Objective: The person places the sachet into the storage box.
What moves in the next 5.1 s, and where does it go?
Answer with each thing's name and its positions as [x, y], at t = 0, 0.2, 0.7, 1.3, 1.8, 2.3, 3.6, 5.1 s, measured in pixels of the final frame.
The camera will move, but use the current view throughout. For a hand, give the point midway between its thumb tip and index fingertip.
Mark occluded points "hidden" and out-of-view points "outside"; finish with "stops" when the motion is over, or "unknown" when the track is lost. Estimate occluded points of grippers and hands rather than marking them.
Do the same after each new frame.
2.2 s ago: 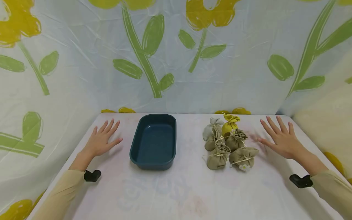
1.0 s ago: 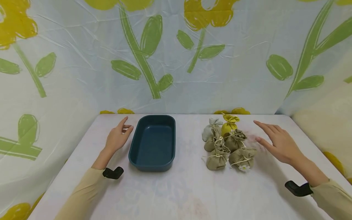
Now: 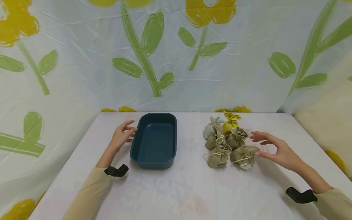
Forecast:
tan burlap sachet with white daisy: [243, 156] [243, 156] [243, 156] [243, 156] [243, 156] [243, 155] [248, 151] [216, 133]
right hand: [260, 143] [258, 145] [254, 149] [252, 153] [252, 155] [254, 155] [260, 149] [225, 128]

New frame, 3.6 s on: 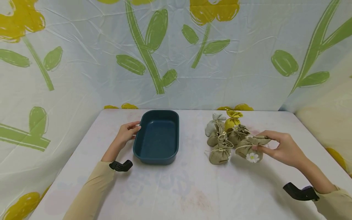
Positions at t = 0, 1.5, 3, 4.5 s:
tan burlap sachet with white daisy: [250, 148] [219, 129] [165, 124] [154, 118]
right hand: [261, 146] [228, 125] [169, 118] [157, 113]

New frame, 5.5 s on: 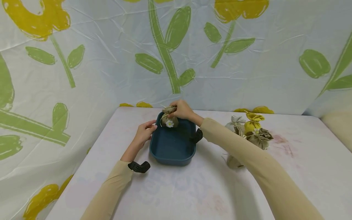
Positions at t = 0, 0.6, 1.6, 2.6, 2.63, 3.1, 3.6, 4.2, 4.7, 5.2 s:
right hand: [173, 114] [175, 112] [182, 106] [200, 106] [201, 107] [216, 109] [229, 116] [244, 132] [256, 142] [254, 151]

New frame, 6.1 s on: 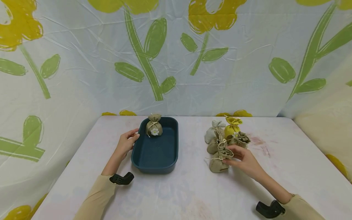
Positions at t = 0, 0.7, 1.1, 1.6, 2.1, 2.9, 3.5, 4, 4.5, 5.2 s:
tan burlap sachet with white daisy: [219, 162] [219, 162] [217, 162] [213, 161] [206, 161] [193, 152] [177, 134] [168, 126] [165, 124] [167, 124]
right hand: [230, 156] [229, 155] [225, 157] [223, 159] [214, 156] [201, 146] [186, 129] [175, 120] [171, 116] [172, 117]

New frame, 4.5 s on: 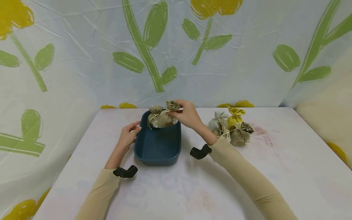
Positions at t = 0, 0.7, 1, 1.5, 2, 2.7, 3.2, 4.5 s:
right hand: [174, 109] [174, 109] [175, 108] [176, 108] [178, 109] [178, 114] [176, 112] [186, 119]

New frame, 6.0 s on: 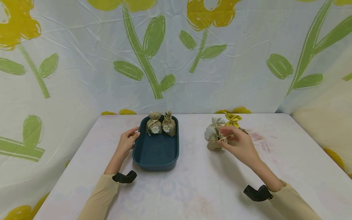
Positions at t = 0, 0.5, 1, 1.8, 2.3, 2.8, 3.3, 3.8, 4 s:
right hand: [226, 136] [246, 138] [256, 139] [251, 137] [248, 137] [246, 136] stops

